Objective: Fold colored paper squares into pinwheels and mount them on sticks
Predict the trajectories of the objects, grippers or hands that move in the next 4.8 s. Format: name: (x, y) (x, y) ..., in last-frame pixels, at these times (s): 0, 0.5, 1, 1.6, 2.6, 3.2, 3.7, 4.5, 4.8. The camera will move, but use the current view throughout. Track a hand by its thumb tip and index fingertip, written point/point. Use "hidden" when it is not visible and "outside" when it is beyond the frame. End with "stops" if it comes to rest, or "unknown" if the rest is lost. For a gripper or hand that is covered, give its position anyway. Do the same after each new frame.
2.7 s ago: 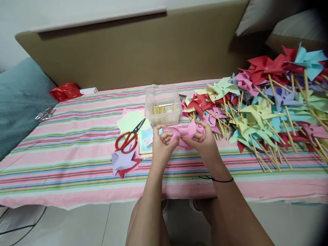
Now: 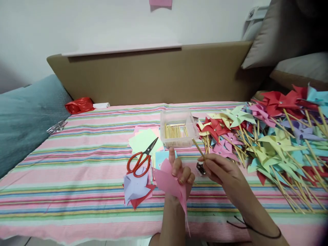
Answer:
pink paper pinwheel: (172, 184) (191, 168) (192, 165) (192, 166) (196, 168) (197, 169) (192, 171) (190, 171) (199, 156)
wooden stick: (201, 152) (201, 165) (205, 168) (206, 167) (209, 167) (209, 168) (206, 169) (204, 170) (212, 173)
left hand: (170, 163)/(173, 150) (195, 165)/(179, 146) (199, 162)/(185, 147) (198, 163)/(187, 151) (198, 165)/(184, 150) (203, 168)/(186, 152) (194, 158)/(182, 157) (190, 160)/(180, 156) (196, 157)/(180, 147)
right hand: (207, 161)/(200, 162) (210, 173)/(205, 175) (211, 172)/(203, 169) (213, 172)/(204, 166) (221, 173)/(210, 165) (223, 175)/(213, 167) (220, 176)/(211, 166) (215, 178)/(209, 168) (210, 170)/(204, 174)

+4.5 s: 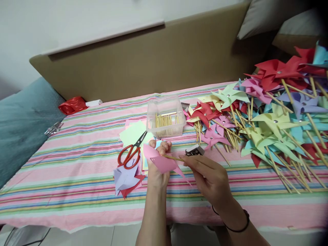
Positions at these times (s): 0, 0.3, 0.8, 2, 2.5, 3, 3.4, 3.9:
pink paper pinwheel: (163, 162) (177, 145) (177, 143) (176, 137) (179, 137) (173, 149) (174, 149) (177, 150)
wooden stick: (178, 159) (191, 161) (189, 166) (185, 167) (189, 163) hidden hidden hidden
left hand: (160, 150)/(155, 147) (171, 147)/(158, 137) (169, 145)/(163, 143) (173, 144)/(172, 143) (179, 147)/(179, 148) (167, 144)/(164, 147) (168, 145)/(166, 146) (171, 149)/(162, 141)
right hand: (192, 166)/(180, 157) (189, 158)/(183, 163) (183, 158)/(182, 159) (181, 157)/(181, 159) (185, 156)/(183, 155) (186, 161)/(184, 161) stops

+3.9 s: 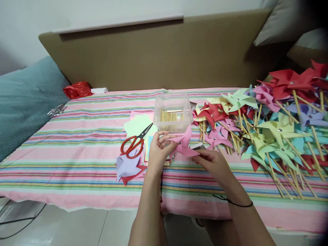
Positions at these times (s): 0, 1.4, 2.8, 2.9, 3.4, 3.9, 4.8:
pink paper pinwheel: (183, 144) (177, 141) (199, 134) (197, 127) (185, 129) (166, 120) outside
wooden stick: hidden (192, 145) (205, 152) (206, 152) (192, 155) (182, 141) outside
left hand: (178, 142)/(169, 134) (177, 141)/(168, 133) (153, 130)/(158, 132) (161, 132)/(163, 133) (194, 142)/(193, 146) (183, 134)/(180, 133) (207, 142)/(202, 139)
right hand: (191, 155)/(188, 156) (200, 149)/(194, 146) (203, 146)/(200, 143) (203, 145)/(201, 142) (190, 147)/(188, 147) (187, 149)/(185, 151) outside

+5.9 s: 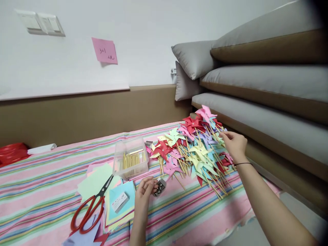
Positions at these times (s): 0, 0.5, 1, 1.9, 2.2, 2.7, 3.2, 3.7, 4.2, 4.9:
pink paper pinwheel: (206, 114) (204, 116) (176, 131) (175, 135) stops
wooden stick: (216, 128) (215, 131) (184, 143) (182, 149) stops
light blue paper square: (121, 200) (121, 200) (121, 200) (121, 200) (121, 200) (120, 205) (119, 199) (121, 192) (134, 182) (135, 191)
small white box: (120, 202) (120, 202) (120, 202) (121, 202) (122, 202) (107, 206) (103, 204) (113, 206) (117, 205) hidden
left hand: (153, 180)/(153, 178) (153, 180)/(152, 178) (151, 180)/(151, 178) (132, 184)/(131, 181) (126, 204)/(124, 196) (111, 204)/(111, 201) (106, 202)/(108, 200) (116, 206)/(115, 203) (122, 198)/(120, 198) (135, 190)/(137, 186)
right hand: (221, 133)/(219, 134) (221, 137)/(219, 138) (187, 146)/(187, 146) (179, 160)/(179, 161) (141, 197)/(135, 199) (131, 212)/(130, 215) (134, 197)/(133, 202) (137, 189)/(137, 194) (150, 175)/(150, 177) (156, 187)/(154, 179)

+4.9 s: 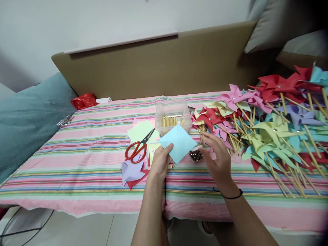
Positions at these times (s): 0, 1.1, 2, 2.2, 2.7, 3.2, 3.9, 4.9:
light blue paper square: (178, 143) (199, 151) (191, 150) (189, 150) (192, 152) (194, 152) (192, 154) (190, 156)
left hand: (175, 143)/(175, 141) (187, 147)/(186, 149) (191, 148)/(187, 143) (190, 149)/(184, 143) (191, 148)/(185, 145) (186, 147)/(178, 140) (190, 149)/(181, 141) (190, 151)/(184, 147)
right hand: (200, 148)/(199, 139) (201, 149)/(201, 149) (198, 148)/(195, 148) (196, 149)/(197, 148) (194, 149)/(202, 141) (194, 148)/(202, 141) (192, 150)/(199, 142) (191, 152)/(198, 143)

